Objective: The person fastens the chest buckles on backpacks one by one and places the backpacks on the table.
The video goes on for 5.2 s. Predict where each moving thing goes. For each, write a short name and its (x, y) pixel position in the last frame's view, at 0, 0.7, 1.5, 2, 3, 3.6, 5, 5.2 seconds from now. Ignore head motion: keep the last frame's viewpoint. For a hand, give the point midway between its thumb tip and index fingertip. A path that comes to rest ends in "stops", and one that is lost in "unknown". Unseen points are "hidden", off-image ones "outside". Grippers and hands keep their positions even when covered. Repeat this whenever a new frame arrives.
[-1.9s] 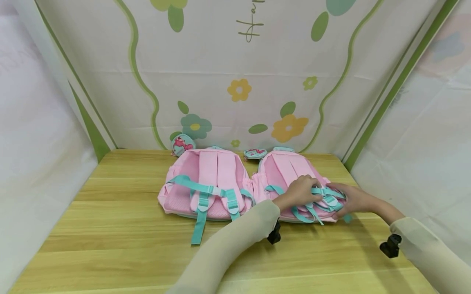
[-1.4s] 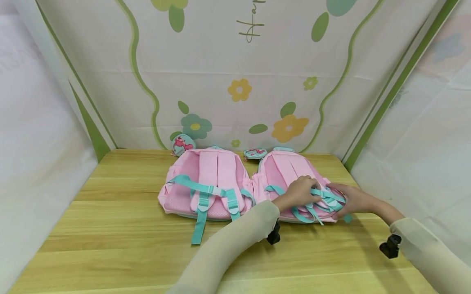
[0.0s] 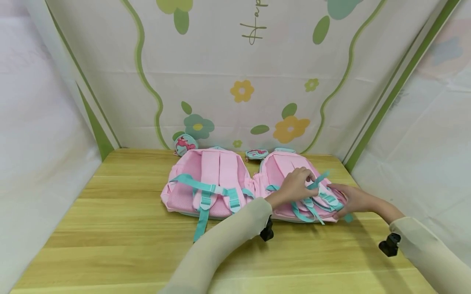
left hand: (318, 188) (313, 187) (311, 189) (321, 192) (316, 188) (301, 188) (293, 192) (293, 192)
right hand: (333, 202) (333, 200) (322, 196) (323, 200) (322, 198) stops

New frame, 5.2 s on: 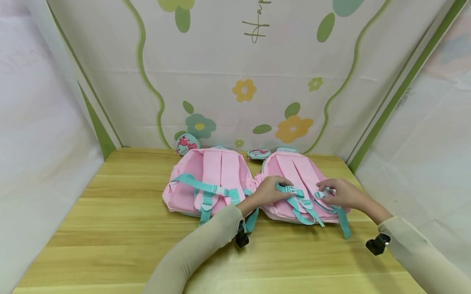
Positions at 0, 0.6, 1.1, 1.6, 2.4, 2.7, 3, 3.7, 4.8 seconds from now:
right hand: (323, 199) (321, 198) (315, 196) (314, 197) (312, 199) (310, 200) (311, 200) (313, 197) (315, 185)

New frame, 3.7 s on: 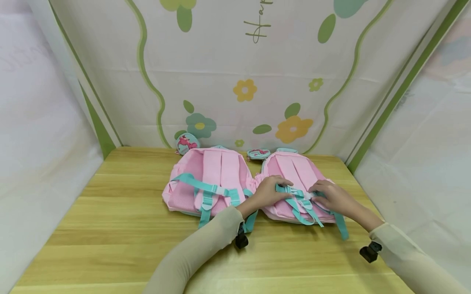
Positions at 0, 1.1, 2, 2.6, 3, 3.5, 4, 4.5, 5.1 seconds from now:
right hand: (313, 198) (315, 186) (310, 184) (308, 184) (307, 185) stops

